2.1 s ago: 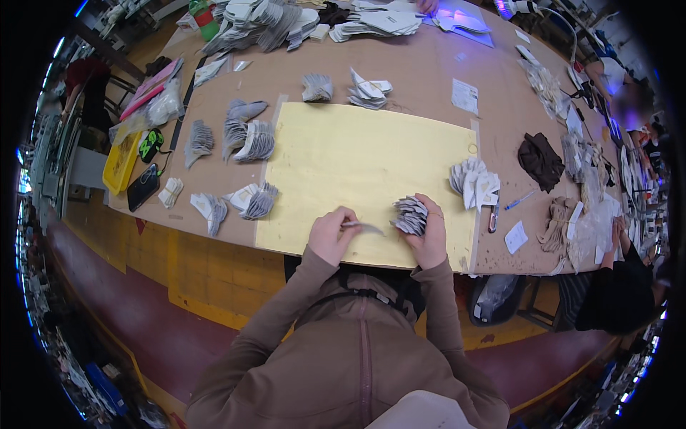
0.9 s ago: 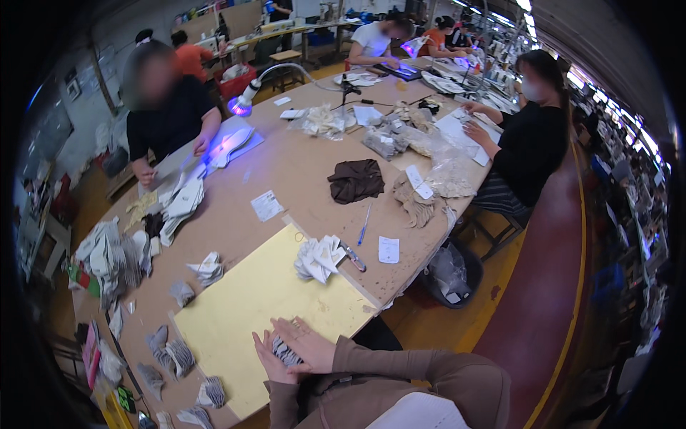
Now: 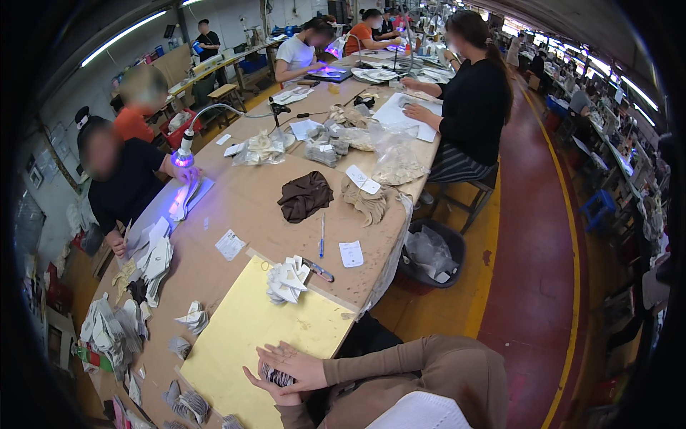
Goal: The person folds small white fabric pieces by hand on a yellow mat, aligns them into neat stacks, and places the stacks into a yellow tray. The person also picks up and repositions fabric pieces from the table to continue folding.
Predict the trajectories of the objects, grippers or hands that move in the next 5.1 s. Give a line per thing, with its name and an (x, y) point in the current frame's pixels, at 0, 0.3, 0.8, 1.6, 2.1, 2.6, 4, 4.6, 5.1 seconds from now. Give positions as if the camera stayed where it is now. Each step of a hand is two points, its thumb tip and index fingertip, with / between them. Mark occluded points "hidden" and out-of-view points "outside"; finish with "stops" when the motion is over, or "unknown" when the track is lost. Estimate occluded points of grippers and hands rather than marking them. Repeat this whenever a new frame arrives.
thick stack of grey-white fabric pieces: (279, 375) (276, 377) (283, 376) (280, 378) (280, 379) (280, 377) (239, 362) (228, 372) (226, 389)
left hand: (272, 368)/(245, 363) (273, 369)/(244, 364) (299, 371)/(262, 359) (257, 373)/(256, 363) (295, 381)/(254, 364) (299, 380)/(258, 358) (230, 383)/(239, 358) (220, 390)/(229, 363) (225, 392)/(227, 372)
right hand: (281, 394)/(259, 355) (280, 392)/(257, 357) (292, 389)/(264, 359) (301, 382)/(263, 362) (294, 381)/(264, 361) (288, 379)/(262, 359) (304, 340)/(294, 326) (304, 339)/(297, 335) (306, 336)/(298, 334)

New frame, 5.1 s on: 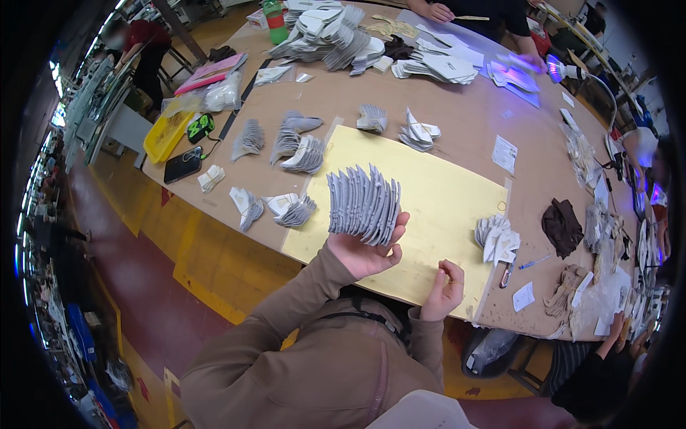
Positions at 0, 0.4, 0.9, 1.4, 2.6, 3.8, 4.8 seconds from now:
thick stack of grey-white fabric pieces: (364, 206) (360, 205) (358, 203) (408, 254) (427, 209) (412, 259) (418, 253)
thin yellow rubber band: hidden hidden hidden (447, 291) (385, 252) (424, 286) (413, 249)
left hand: (357, 204)/(392, 206) (354, 205)/(388, 206) (351, 207)/(384, 202) (380, 243)/(414, 249) (403, 206)/(418, 212) (414, 262)/(423, 245) (402, 261)/(416, 233)
right hand: (442, 271)/(443, 263) (441, 273)/(442, 262) (443, 276)/(441, 262) (416, 288)/(444, 248) (374, 328)/(359, 312) (414, 309)/(420, 270) (431, 291)/(446, 226)

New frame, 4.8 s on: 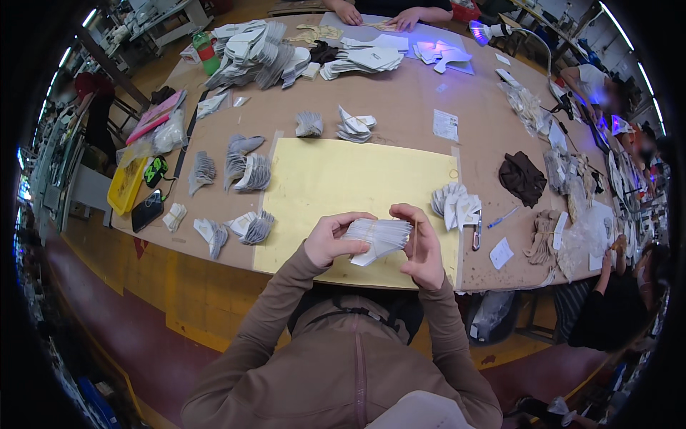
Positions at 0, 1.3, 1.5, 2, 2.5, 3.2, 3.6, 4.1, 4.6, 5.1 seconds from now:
thick stack of grey-white fabric pieces: (377, 237) (368, 213) (371, 213) (368, 210) (369, 212) (210, 199) (128, 193) (128, 188) (121, 191) (121, 191)
medium bundle of grey-white fabric pieces: (257, 228) (257, 228) (257, 228) (257, 228) (257, 228) (257, 228) (257, 228) (257, 228) (257, 228) (295, 224)
left hand: (364, 249)/(373, 220) (344, 216)/(362, 211) (348, 217)/(363, 210) (348, 219)/(364, 214) (350, 220)/(371, 216) (212, 210)/(220, 199) (124, 192)/(132, 190) (129, 191)/(124, 197) (235, 241)/(232, 227) (302, 249)/(301, 239)
right hand: (397, 268)/(398, 205) (374, 236)/(381, 213) (375, 235)/(383, 212) (376, 237)/(381, 226) (374, 242)/(377, 234) (358, 235)/(358, 225) (343, 241)/(339, 235) stops

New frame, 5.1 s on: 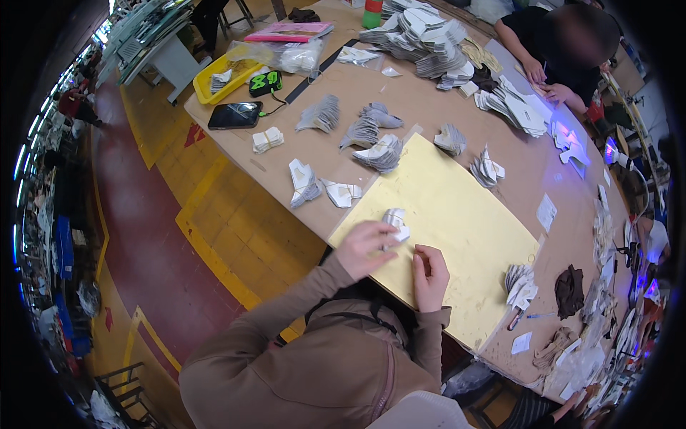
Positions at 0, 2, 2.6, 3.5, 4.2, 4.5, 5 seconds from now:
medium bundle of grey-white fabric pieces: (396, 224) (377, 229) (388, 228) (253, 173) (304, 173) (233, 87) (212, 82)
small bundle of grey-white fabric pieces: (304, 183) (304, 183) (304, 183) (304, 183) (310, 187) (239, 93) (219, 83)
thin bundle of white fabric pieces: (342, 193) (420, 263) (420, 258) hidden (419, 258) stops
left hand: (386, 248)/(391, 239) (393, 228)/(396, 212) (382, 237)/(380, 215) (238, 161)/(264, 153) (300, 161)/(304, 157) (226, 80)/(230, 81) (205, 68)/(206, 71)
right hand: (418, 257)/(418, 250) (432, 262)/(435, 258) (431, 259)/(433, 255) unknown

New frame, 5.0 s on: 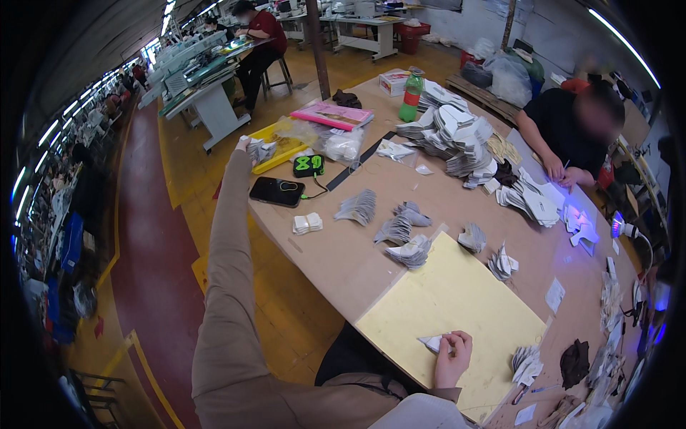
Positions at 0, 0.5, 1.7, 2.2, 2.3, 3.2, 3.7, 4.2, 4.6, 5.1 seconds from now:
thin bundle of white fabric pieces: (432, 343) (437, 342) (441, 341) (380, 276) (368, 272) (269, 147) hidden hidden hidden hidden
fanned stack of white fabric pieces: (526, 365) (526, 365) (511, 350) (512, 351) (515, 353) (521, 354) (493, 344) (489, 343) (493, 322) (487, 328)
left hand: (251, 134)/(252, 136) (253, 145)/(248, 135) (427, 342)/(445, 319) (377, 271)/(381, 253) (365, 268)/(367, 251) (304, 161)/(307, 154) (449, 343)/(461, 325) (476, 350)/(505, 317) (479, 331)/(507, 293) (480, 337)/(494, 320)
right hand: (445, 342)/(446, 340) (442, 339)/(445, 337) (507, 354)/(535, 349) (509, 355)/(539, 346) (510, 358)/(539, 345) (514, 359)/(545, 342) (484, 356)/(516, 326) (477, 355)/(516, 331) (480, 333)/(513, 300) (484, 339)/(524, 311)

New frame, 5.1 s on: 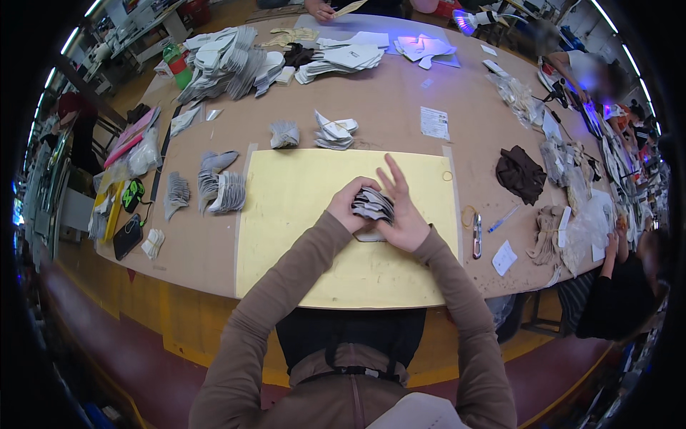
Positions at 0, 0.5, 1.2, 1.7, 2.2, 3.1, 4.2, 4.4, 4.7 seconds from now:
fanned stack of white fabric pieces: (373, 205) (325, 168) (382, 213) (373, 200) (377, 201) (376, 199) (377, 197) (369, 199) (375, 203)
left hand: (377, 218)/(377, 191) (323, 185)/(314, 150) (377, 216)/(380, 196) (387, 224)/(361, 162) (378, 229)/(368, 167) (377, 224)/(370, 171) (373, 222)/(363, 174) (374, 226)/(363, 171) (381, 221)/(365, 179)
right hand: (376, 219)/(391, 162) (375, 219)/(383, 211) (399, 187)/(400, 185) (372, 225)/(384, 169) (364, 225)/(380, 171) (366, 225)/(379, 168) (359, 219)/(402, 155) (350, 236)/(378, 168) (395, 189)/(417, 151)

